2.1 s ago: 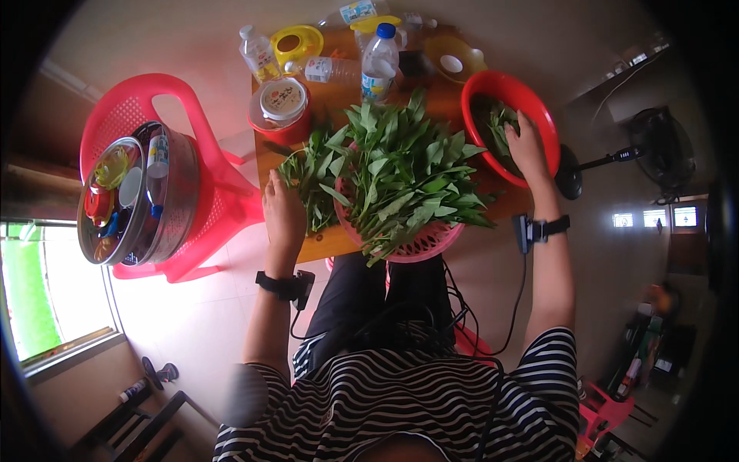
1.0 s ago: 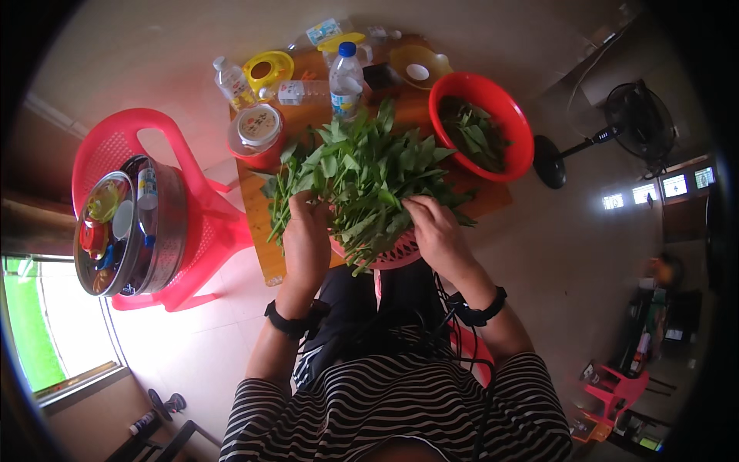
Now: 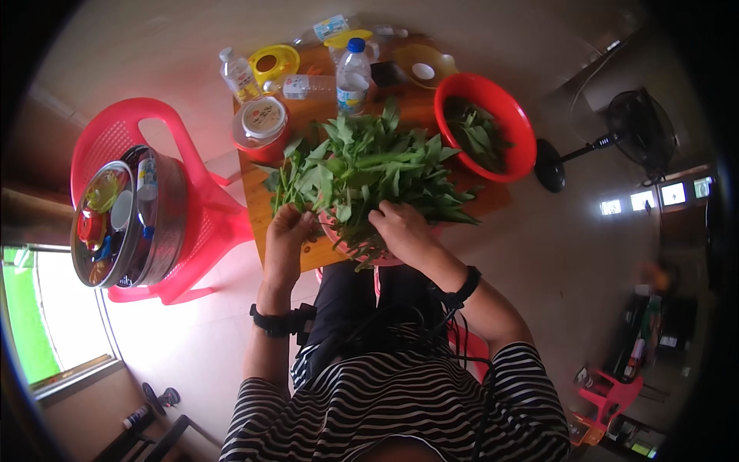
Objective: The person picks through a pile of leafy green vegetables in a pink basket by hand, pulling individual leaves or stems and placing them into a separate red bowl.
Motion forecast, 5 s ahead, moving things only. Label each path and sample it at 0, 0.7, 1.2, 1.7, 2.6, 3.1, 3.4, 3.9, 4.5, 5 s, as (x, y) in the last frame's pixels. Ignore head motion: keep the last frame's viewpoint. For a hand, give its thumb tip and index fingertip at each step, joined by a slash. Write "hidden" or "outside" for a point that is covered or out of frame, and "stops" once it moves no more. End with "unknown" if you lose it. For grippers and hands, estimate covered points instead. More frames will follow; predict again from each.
leafy green stem: (341, 185) (368, 232) (369, 236) (366, 239) (380, 256) (367, 244) (308, 211) hidden hidden hidden
handful of plucked green leaves: hidden hidden hidden (432, 196) (423, 249) (419, 290) (461, 180) (480, 132) stops
leafy green stem: hidden hidden hidden hidden hidden hidden hidden hidden (370, 209) (394, 247)
left hand: (312, 214)/(316, 210) (335, 230)/(333, 222) (338, 229)/(340, 220) (356, 233)/(358, 230) (371, 247)/(370, 245) (367, 239)/(365, 237) (320, 220)/(317, 216) (334, 227)/(330, 218) (341, 231)/(338, 227) (352, 245)/(357, 233)
right hand: (386, 225)/(379, 220) (412, 189)/(396, 198) (389, 235)/(383, 233) (416, 203)/(415, 206) (377, 254)/(369, 256) (379, 257)/(384, 253) (461, 151)/(450, 159) (490, 146)/(497, 128) (471, 173)/(469, 158) (402, 212)/(381, 224)

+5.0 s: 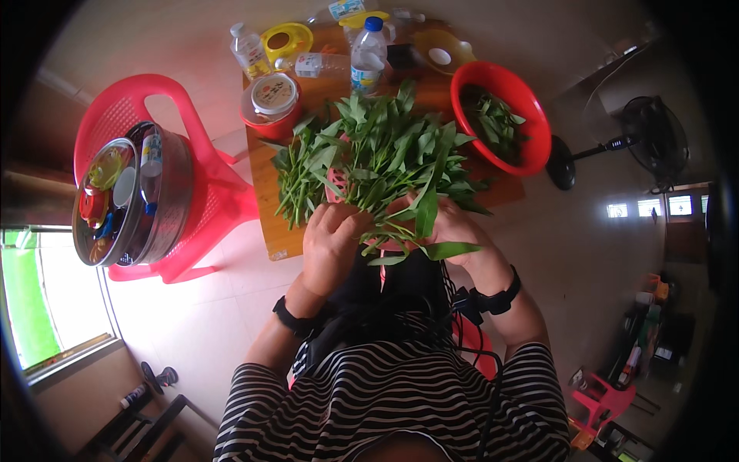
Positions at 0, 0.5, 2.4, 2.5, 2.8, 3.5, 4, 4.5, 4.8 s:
leafy green stem: (404, 231) (381, 229) hidden hidden hidden hidden hidden hidden hidden
leafy green stem: hidden hidden (421, 147) (422, 153) (418, 170) (412, 223) (399, 217) (395, 239) (388, 238)
handful of plucked green leaves: hidden (421, 275) (444, 234) (447, 229) (446, 233) (457, 265) (483, 208) (446, 272) (428, 247)
left hand: (361, 227)/(367, 215) (365, 228)/(362, 202) (379, 166)/(384, 163) (380, 173)/(386, 173) (384, 194)/(391, 198) (388, 222)/(389, 216) (381, 218)/(385, 228) (389, 236)/(391, 246) (392, 221)/(409, 229)
right hand: (415, 196)/(392, 207) (410, 230)/(409, 226) (439, 203)/(429, 202) (443, 202)/(431, 204) (444, 198)/(434, 204) (422, 242)/(421, 240) (493, 163)/(488, 168) (404, 237)/(411, 252) (421, 231)/(427, 222)

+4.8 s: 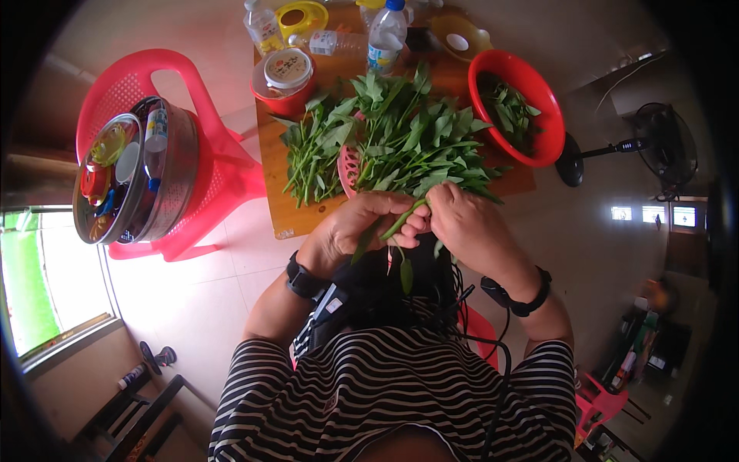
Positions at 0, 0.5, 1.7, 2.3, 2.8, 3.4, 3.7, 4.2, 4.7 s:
leafy green stem: (402, 219) (390, 201) (399, 207) (303, 129) hidden hidden hidden hidden hidden
handful of plucked green leaves: (441, 231) (473, 203) (427, 218) (545, 104) (515, 111) stops
long stem with broad leaves: hidden hidden hidden hidden hidden (395, 153) (396, 136) (399, 130) (377, 111)
left hand: (407, 202)/(424, 212) (374, 170)/(391, 170) (390, 194)/(394, 193) (303, 137)/(300, 137) (351, 161)/(348, 154) (361, 180)/(356, 179) (361, 171)/(353, 168) (361, 174)/(349, 165) (341, 161)/(347, 170)
right hand: (436, 214)/(444, 205) (477, 151)/(466, 160) (415, 218)/(416, 207) (541, 81)/(550, 78) (517, 146)/(516, 131) (493, 188)/(493, 168) (488, 187)/(481, 169) (439, 186)/(415, 156) (406, 183)/(406, 168)

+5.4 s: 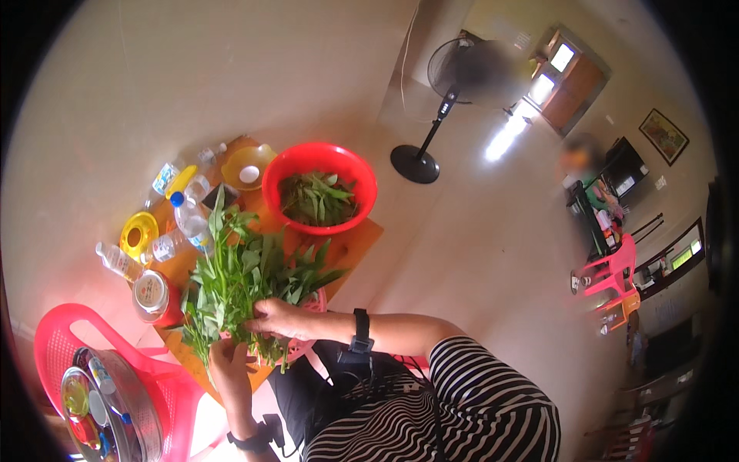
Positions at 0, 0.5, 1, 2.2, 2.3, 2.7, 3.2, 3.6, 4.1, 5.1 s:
long stem with broad leaves: (229, 283) (206, 288) (234, 279) (280, 269) (284, 284) (288, 300) (297, 316) (301, 314) (284, 315) (298, 315)
left hand: (241, 346)/(236, 344) (202, 351)/(196, 350) (230, 341)/(224, 345) (260, 339)/(256, 334) (256, 344)/(251, 335) (257, 342)/(258, 335) (247, 342)/(255, 337) (244, 345)/(250, 342) (232, 351)/(227, 349) (256, 351)/(254, 346)
right hand: (244, 327)/(248, 327) (255, 312)/(261, 310) (259, 278)/(263, 283) (290, 306)/(272, 296) (296, 300)/(277, 285) (285, 313)/(269, 300) (296, 312)/(276, 300) (335, 243)/(313, 261) (338, 302)/(327, 280) (341, 282)/(345, 276)

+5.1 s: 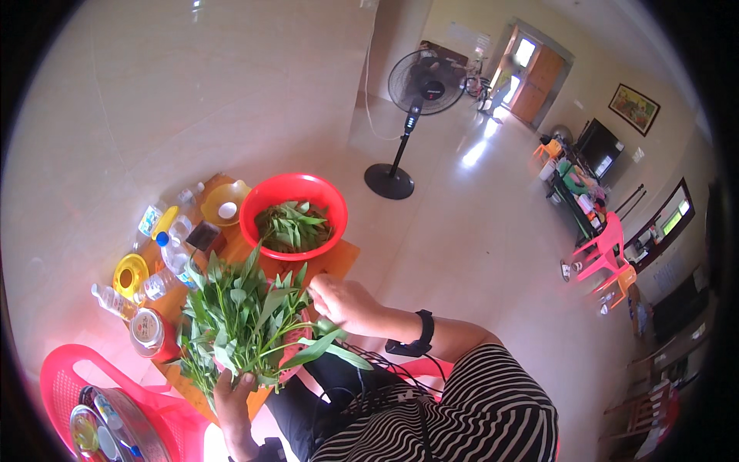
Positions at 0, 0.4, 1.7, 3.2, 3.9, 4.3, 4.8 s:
long stem with broad leaves: (283, 338) (269, 342) (262, 341) (268, 363) (250, 360) (251, 357) (255, 365)
handful of plucked green leaves: hidden hidden (315, 333) (328, 362) (335, 346) (343, 342) (326, 333)
left hand: (247, 376)/(246, 371) (233, 379)/(234, 377) (237, 375)/(240, 372) (252, 377)/(255, 375) (232, 375)/(237, 373) (234, 372)/(237, 368) (239, 378)/(246, 371)
right hand: (317, 303)/(320, 297) (318, 267)/(314, 276) (300, 344)/(304, 339) (292, 355)/(288, 344) (291, 345)/(288, 351) (295, 338)/(290, 343) (302, 328)/(296, 328)

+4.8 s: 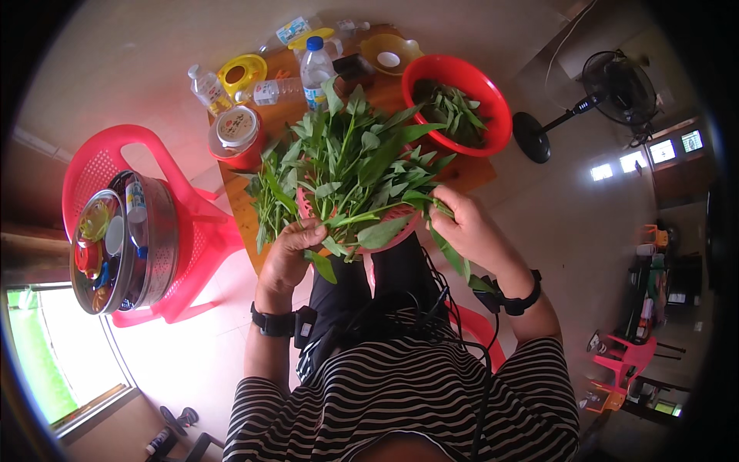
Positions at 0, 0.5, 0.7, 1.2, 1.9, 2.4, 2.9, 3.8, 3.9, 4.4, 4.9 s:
long stem with broad leaves: (349, 222) (353, 242) (357, 243) (377, 242) (379, 230) (366, 227) (344, 261) (359, 244) (359, 239) (329, 243) (332, 255)
handful of plucked green leaves: (450, 237) (417, 210) (409, 217) (435, 192) (423, 212) (418, 219) (432, 224) (401, 252) (395, 225) (435, 216) (434, 211)
left hand: (323, 226)/(334, 222) (332, 245)/(341, 244) (336, 243)/(345, 242) (353, 245)/(357, 247) (345, 228)/(350, 227) (342, 227)/(350, 224) (337, 249)/(340, 248) (344, 231)/(349, 229) (338, 230)/(344, 229) (333, 255)/(331, 258) (341, 241)/(346, 249)
right hand: (431, 216)/(423, 211) (421, 203)/(406, 171) (411, 214)/(410, 202) (426, 166)/(424, 160) (397, 214)/(396, 201) (406, 237)/(401, 224) (407, 184)/(402, 202) (363, 232)/(368, 224) (370, 209)/(375, 208) (413, 184)/(406, 192) (409, 194)/(402, 186)

